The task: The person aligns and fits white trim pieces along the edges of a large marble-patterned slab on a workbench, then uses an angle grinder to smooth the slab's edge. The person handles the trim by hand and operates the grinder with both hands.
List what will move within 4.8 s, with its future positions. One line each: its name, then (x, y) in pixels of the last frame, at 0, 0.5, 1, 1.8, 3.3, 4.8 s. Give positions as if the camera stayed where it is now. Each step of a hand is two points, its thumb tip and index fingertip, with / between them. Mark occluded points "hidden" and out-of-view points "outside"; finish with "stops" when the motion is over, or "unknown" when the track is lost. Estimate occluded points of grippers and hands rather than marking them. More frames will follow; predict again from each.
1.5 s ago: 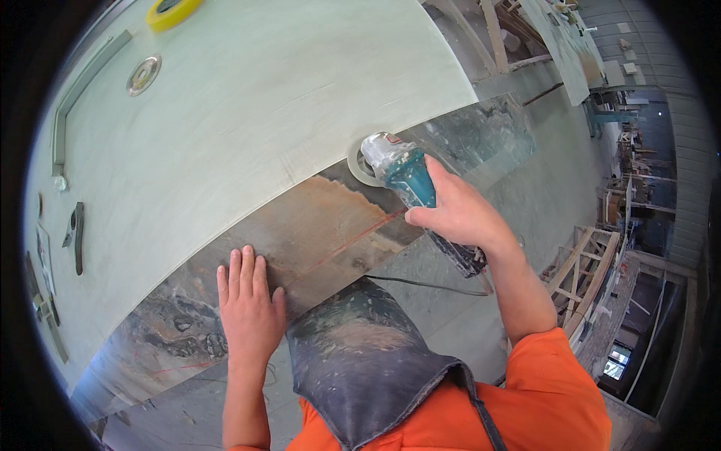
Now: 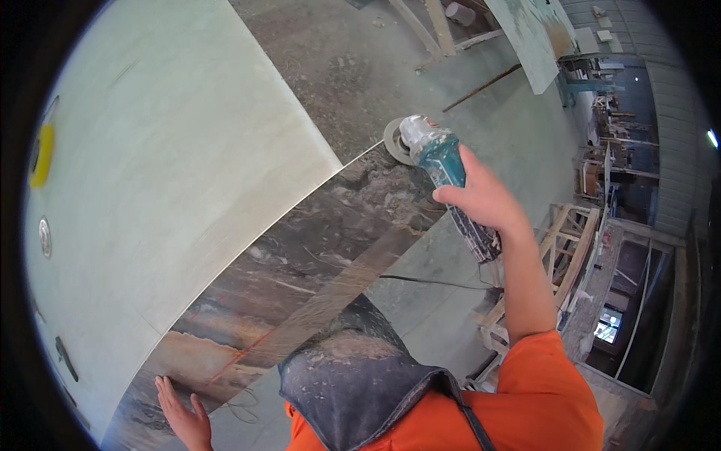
teal angle grinder: (446, 171) (533, 169) (538, 169) (430, 33) (210, 76) (220, 79)
left hand: (189, 399)/(163, 378) (186, 395)/(163, 375) (220, 396)/(192, 390) (427, 358)/(418, 367) (419, 345)/(406, 355) (372, 315)/(341, 327)
right hand: (440, 191)/(454, 147) (518, 173)/(521, 156) (526, 172)/(512, 162) (424, 39)/(390, 24) (280, 76)/(275, 61) (456, 129)/(444, 116)

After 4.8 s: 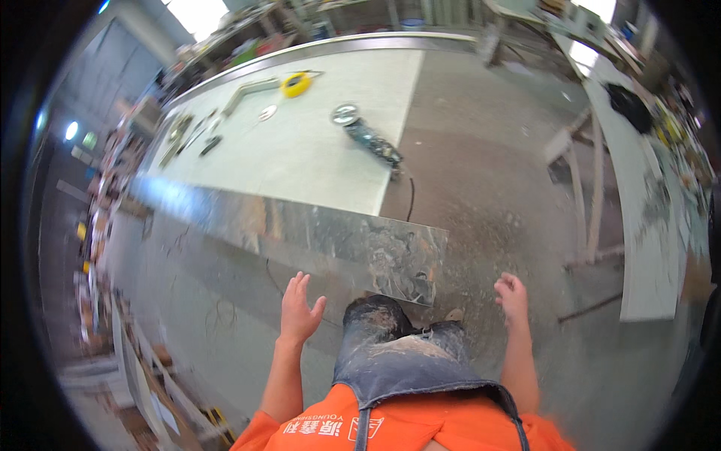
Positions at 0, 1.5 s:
left hand: (322, 299)/(305, 274) (433, 405)/(411, 411)
right hand: (499, 283)/(503, 273) (383, 160)/(387, 148)

